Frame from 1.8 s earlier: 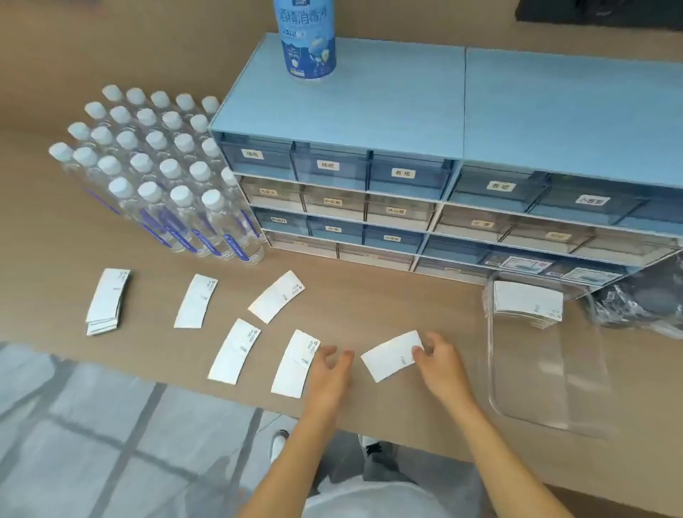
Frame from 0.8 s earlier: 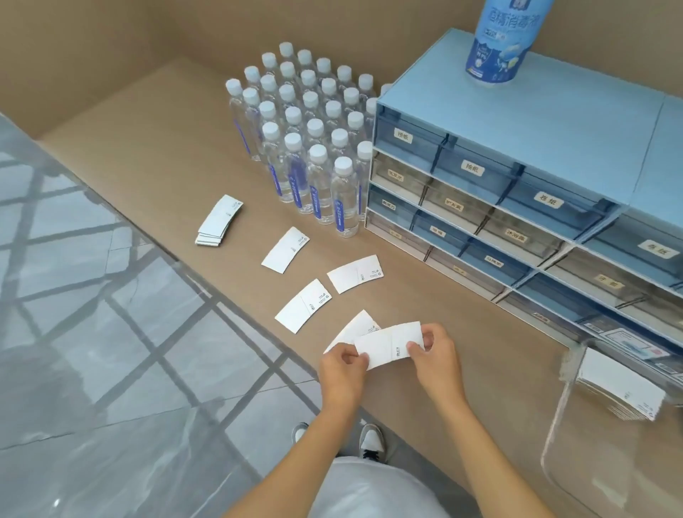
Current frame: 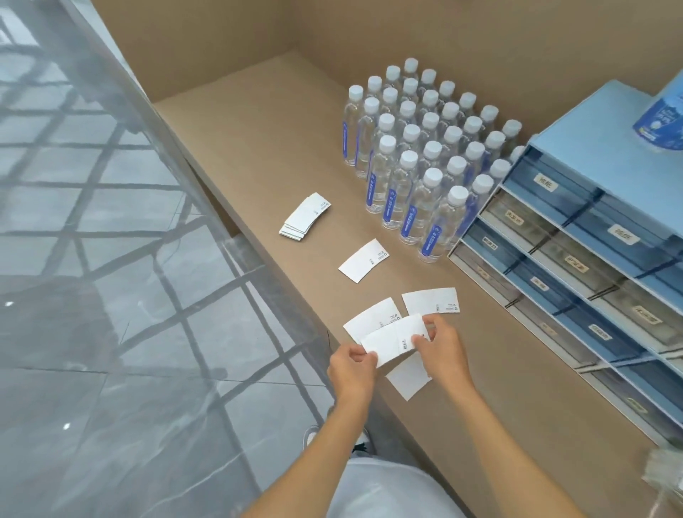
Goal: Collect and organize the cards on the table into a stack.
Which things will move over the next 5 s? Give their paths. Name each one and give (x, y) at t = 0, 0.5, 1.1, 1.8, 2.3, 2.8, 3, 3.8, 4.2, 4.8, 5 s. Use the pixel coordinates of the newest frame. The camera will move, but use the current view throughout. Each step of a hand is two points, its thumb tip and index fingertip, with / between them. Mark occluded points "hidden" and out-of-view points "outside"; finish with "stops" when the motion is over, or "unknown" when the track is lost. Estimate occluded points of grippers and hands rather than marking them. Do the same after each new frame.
white curved card: (394, 339) (404, 358) (411, 349) (440, 302) (438, 296) (431, 298) (408, 296) (360, 306) (364, 302) (370, 270) (369, 262)
white curved card: (409, 376) (409, 376) (414, 373) (439, 325) (435, 319) (430, 320) (409, 319) (366, 327) (369, 324) hidden hidden
white curved card: (370, 318) (370, 318) (370, 318) (370, 318) (370, 318) (370, 318) (370, 318) (370, 318) (375, 332) hidden hidden
left hand: (370, 354)/(368, 353) (382, 379)/(387, 377) (388, 363)/(387, 362) (413, 312)/(416, 312) (414, 303)/(415, 299) (411, 303)/(407, 300) (387, 305)/(382, 302) (343, 325)/(341, 327) (348, 320)/(342, 320) (355, 284)/(348, 290) (355, 281)/(351, 282)
right hand: (419, 338)/(418, 324) (428, 353)/(428, 344) (435, 350)/(436, 342) (461, 306)/(466, 312) (458, 301)/(462, 306) (450, 304)/(454, 295) (428, 300)/(434, 293) (379, 300)/(385, 299) (384, 299)/(389, 293) (389, 269)/(391, 271) (387, 259)/(388, 261)

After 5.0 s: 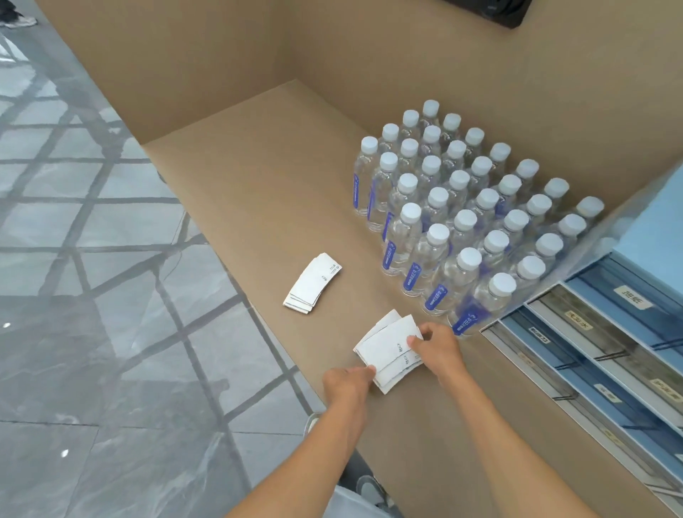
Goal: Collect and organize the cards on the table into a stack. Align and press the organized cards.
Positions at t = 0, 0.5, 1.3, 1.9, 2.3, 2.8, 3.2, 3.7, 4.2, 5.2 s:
white curved card: (388, 343) (388, 334) (356, 328) (351, 302) (449, 373) (473, 424) (459, 427) (463, 426) (461, 423) (386, 340)
left hand: (373, 370)/(369, 374) (375, 361)/(367, 362) (339, 350)/(332, 349) (329, 316)/(322, 313) (415, 360)/(415, 352) (440, 402)/(446, 389) (430, 410)/(448, 392) (447, 402)/(463, 406) (454, 421)/(459, 401) (369, 338)/(356, 330)
right hand: (409, 339)/(411, 340) (408, 331)/(409, 329) (377, 332)/(374, 328) (371, 311)/(373, 311) (460, 398)/(467, 383) (484, 452)/(496, 439) (472, 452)/(489, 433) (495, 443)/(487, 427) (494, 440)/(477, 434) (404, 342)/(415, 326)

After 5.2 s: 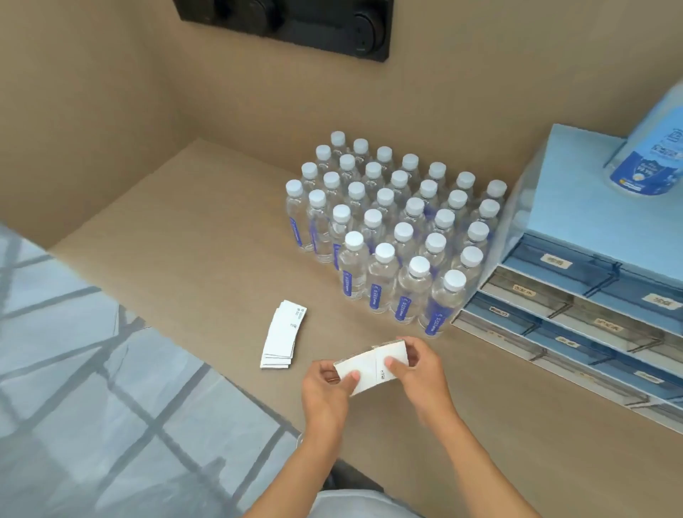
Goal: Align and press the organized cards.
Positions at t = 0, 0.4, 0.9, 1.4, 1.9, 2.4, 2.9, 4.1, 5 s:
white curved card: (371, 366) (291, 356) (272, 338) (267, 336) (264, 337) (296, 337) (406, 374) (520, 428) (488, 408)
stack of white cards: (283, 334) (283, 334) (283, 334) (283, 343) (284, 346) (310, 354) (410, 402) (519, 459) (489, 399)
left hand: (356, 371)/(341, 368) (280, 370)/(266, 381) (268, 352)/(257, 359) (265, 349)/(259, 357) (266, 350)/(256, 356) (292, 347)/(288, 352) (402, 385)/(401, 374) (512, 431)/(504, 416) (476, 415)/(469, 370)
right hand: (389, 361)/(393, 343) (303, 343)/(304, 335) (277, 322)/(282, 311) (271, 320)/(276, 310) (268, 326)/(281, 307) (306, 329)/(315, 319) (420, 378)/(427, 374) (544, 445)/(549, 436) (500, 434)/(512, 390)

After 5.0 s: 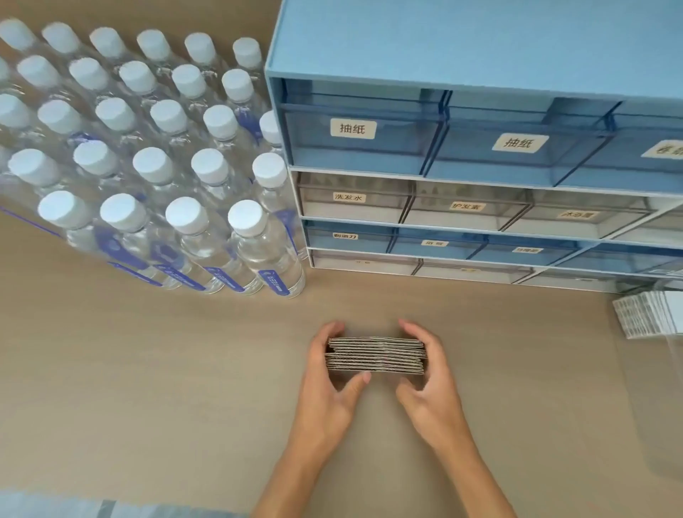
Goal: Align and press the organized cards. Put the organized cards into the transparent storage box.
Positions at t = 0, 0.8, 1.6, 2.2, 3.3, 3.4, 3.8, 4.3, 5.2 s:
white curved card: (376, 361) (375, 353) (372, 354) (377, 355) (372, 336) (368, 336) (350, 361) outside hidden
left hand: (366, 374)/(343, 324) (349, 328)/(353, 307) (370, 335)/(370, 336) (374, 364)/(369, 335) (361, 346)/(345, 317) (360, 348)/(349, 323) (335, 389)/(328, 345) outside/(638, 498) unknown
right hand: (396, 384)/(397, 327) (403, 324)/(393, 308) (405, 335)/(389, 313) (374, 373)/(379, 335) (382, 342)/(393, 318) (383, 335)/(390, 320) (376, 375)/(379, 352) outside unknown

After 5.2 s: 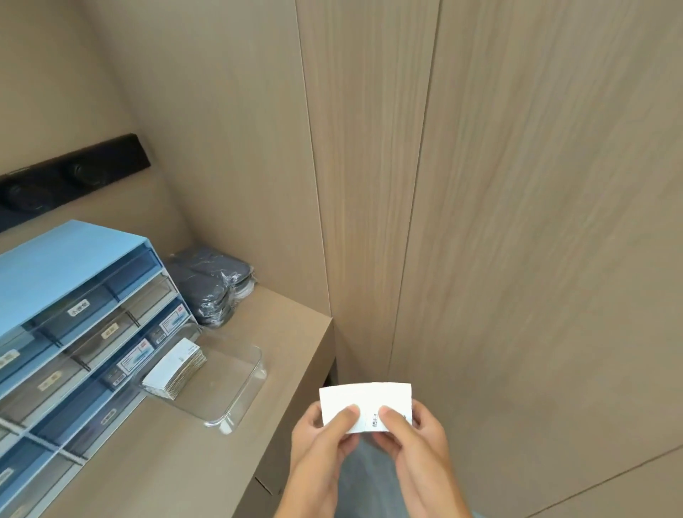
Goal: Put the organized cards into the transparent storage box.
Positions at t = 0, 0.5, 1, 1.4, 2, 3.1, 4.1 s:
white curved card: (366, 406) (318, 321) (210, 334) (190, 356) (201, 365) (195, 373) (193, 373)
left hand: (359, 416)/(354, 404) (311, 326)/(308, 322) (208, 337)/(205, 341) (192, 357)/(193, 360) (204, 368)/(209, 372) (199, 378)/(207, 374) (197, 381)/(211, 377)
right hand: (379, 415)/(380, 402) (328, 324)/(330, 319) (222, 329)/(220, 327) (198, 355)/(197, 357) (208, 371)/(212, 371) (201, 375)/(208, 387) (200, 369)/(202, 381)

